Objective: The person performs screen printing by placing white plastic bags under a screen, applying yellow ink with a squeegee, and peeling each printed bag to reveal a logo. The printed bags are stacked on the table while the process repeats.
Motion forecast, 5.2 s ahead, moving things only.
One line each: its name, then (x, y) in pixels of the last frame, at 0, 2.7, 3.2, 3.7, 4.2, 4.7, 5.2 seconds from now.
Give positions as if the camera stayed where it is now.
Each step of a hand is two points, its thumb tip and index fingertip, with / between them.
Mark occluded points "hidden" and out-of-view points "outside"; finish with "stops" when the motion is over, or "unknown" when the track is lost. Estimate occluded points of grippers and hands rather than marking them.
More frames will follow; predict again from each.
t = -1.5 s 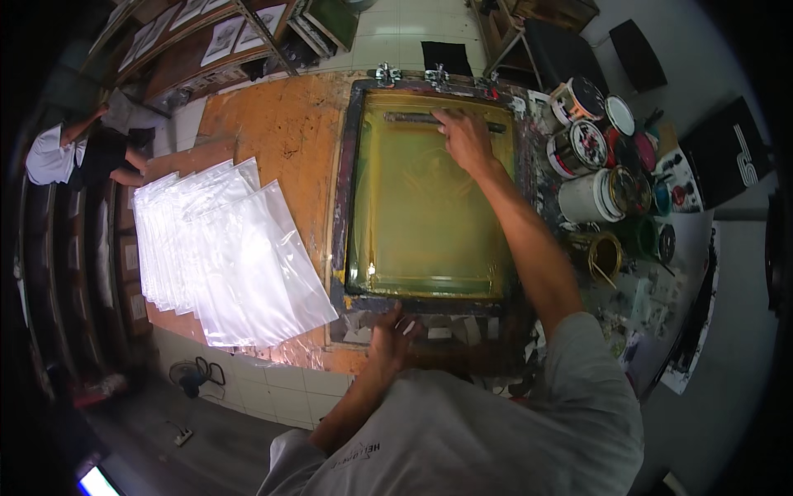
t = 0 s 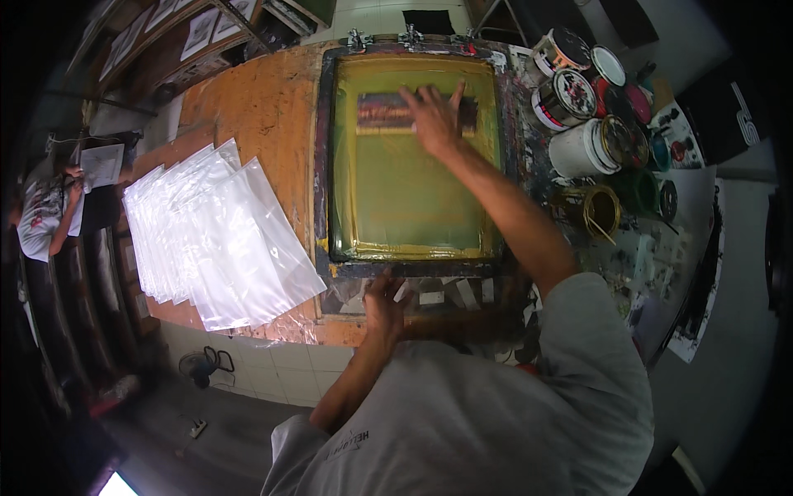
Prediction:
screen printing frame: (415, 161) hidden hidden (282, 38) (424, 164) (419, 159) (415, 157)
wooden squeegee: (415, 114) hidden hidden hidden (429, 217) (421, 236) (416, 107)
white plastic bag: hidden (414, 162) (438, 171) (430, 179) hidden hidden hidden
left hand: (383, 273)/(386, 269) (456, 192)/(454, 164) (438, 232)/(431, 202) (442, 239)/(435, 211) (367, 287)/(372, 249) (380, 259)/(389, 260) (379, 267)/(385, 270)

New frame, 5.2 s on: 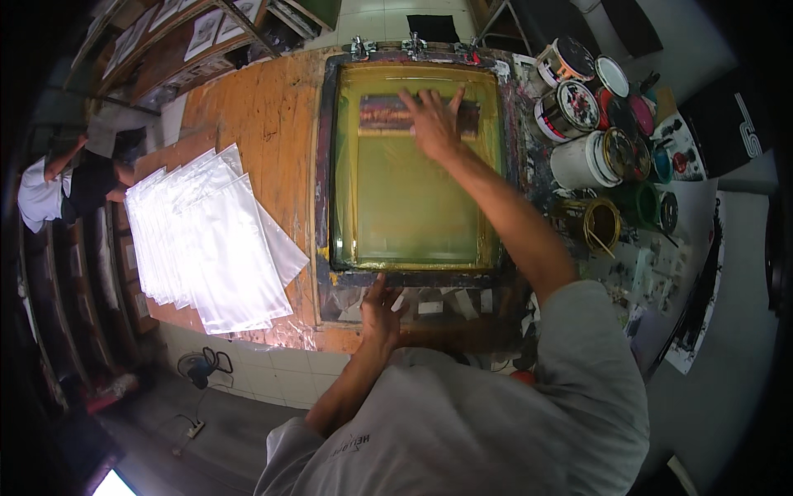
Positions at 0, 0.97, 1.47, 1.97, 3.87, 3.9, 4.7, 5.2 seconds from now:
screen printing frame: (415, 167) (414, 156) (415, 74) (415, 6) (315, 68) (306, 69) (418, 167) (416, 169)
wooden squeegee: (418, 117) (434, 231) hidden hidden hidden hidden (433, 127) (404, 70)
white plastic bag: hidden hidden (416, 170) (257, 197) (93, 170) stops
left hand: (379, 277)/(384, 280) (350, 279)/(359, 263) (370, 125)/(365, 118) (200, 199)/(194, 198) (437, 252)/(437, 227) (437, 253)/(437, 229) (380, 279)/(387, 282) (379, 294)/(388, 294)
right hand: (416, 124)/(402, 91) (397, 254)/(405, 199) unknown

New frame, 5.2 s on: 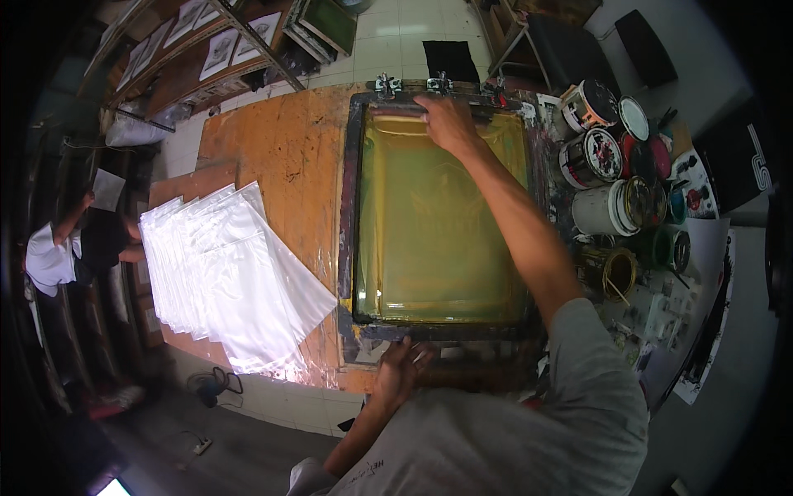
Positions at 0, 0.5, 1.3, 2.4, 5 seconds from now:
screen printing frame: (441, 217) (440, 216) (445, 226) (439, 215) (456, 164)
wooden squeegee: (430, 112) (465, 142) (453, 311) (446, 128) hidden
left hand: (403, 340)/(411, 340) (409, 337)/(410, 339) (412, 328)/(418, 316) (408, 331)/(411, 330) (459, 265)/(457, 229)
right hand: (425, 121)/(416, 105) (470, 153)/(456, 134) (454, 321)/(439, 300) (438, 139)/(429, 105) outside/(484, 8)

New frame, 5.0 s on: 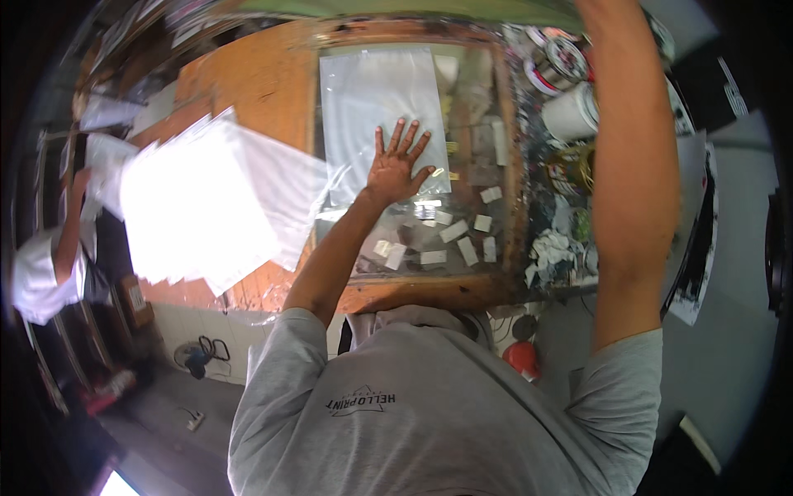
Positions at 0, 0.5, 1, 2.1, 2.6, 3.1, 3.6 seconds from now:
screen printing frame: (409, 7) hidden hidden (413, 122) (410, 124) (413, 109) (418, 6)
wooden squeegee: hidden hidden hidden (419, 174) (407, 45) (430, 171) outside
white plastic bag: (383, 126) (466, 105) (448, 131) hidden hidden hidden (466, 35)
left hand: (431, 169)/(426, 134) (435, 181)/(426, 151) (435, 200)/(428, 172) (381, 221)/(386, 225) (380, 232)/(382, 240) (375, 232)/(381, 234) (348, 73)/(352, 63)

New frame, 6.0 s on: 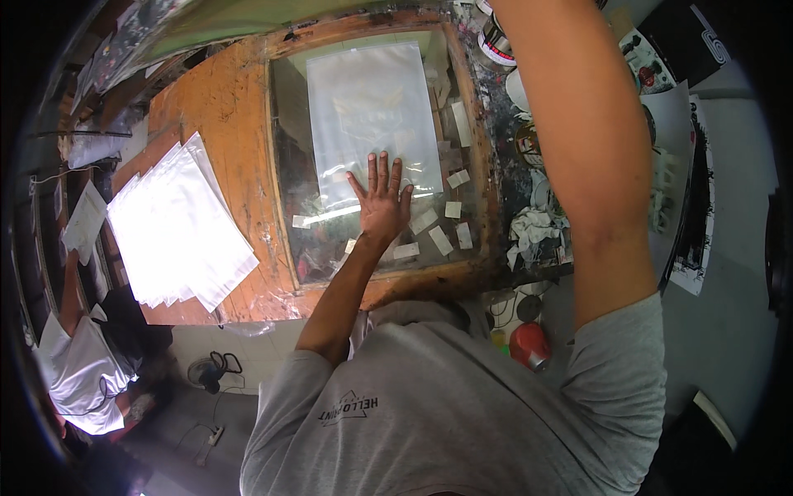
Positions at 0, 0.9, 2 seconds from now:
wooden squeegee: hidden (354, 48) (377, 151)
left hand: (408, 188)/(397, 161) (351, 235)/(358, 237) (352, 225)/(359, 224)

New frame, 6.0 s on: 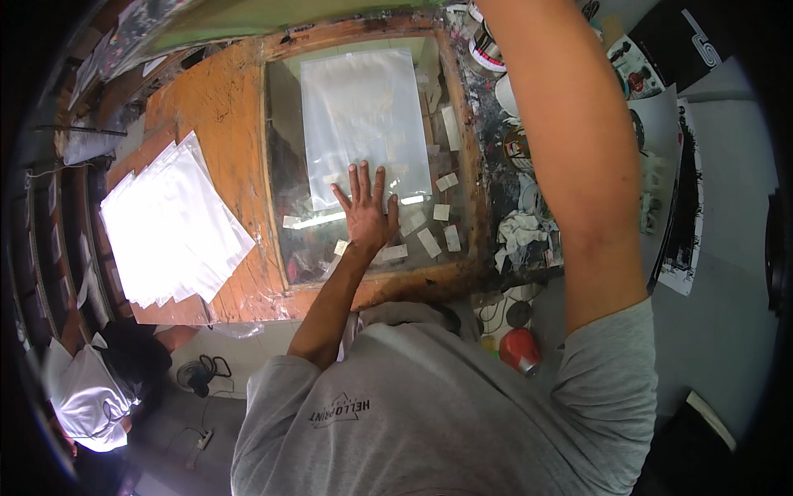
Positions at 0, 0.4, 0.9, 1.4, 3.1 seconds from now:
screen printing frame: (217, 17) (339, 103) (362, 119) (360, 120) outside
wooden squeegee: hidden (357, 137) (377, 189) (359, 60) hidden
white plastic bag: (364, 128) hidden hidden hidden (246, 167)
left hand: (393, 198)/(381, 168) (324, 231)/(315, 195) (338, 222)/(347, 222) (340, 231)/(345, 236) (187, 177)/(187, 174)
right hand: outside (330, 134)/(340, 120) (373, 192)/(353, 170) (356, 68)/(340, 39) unknown

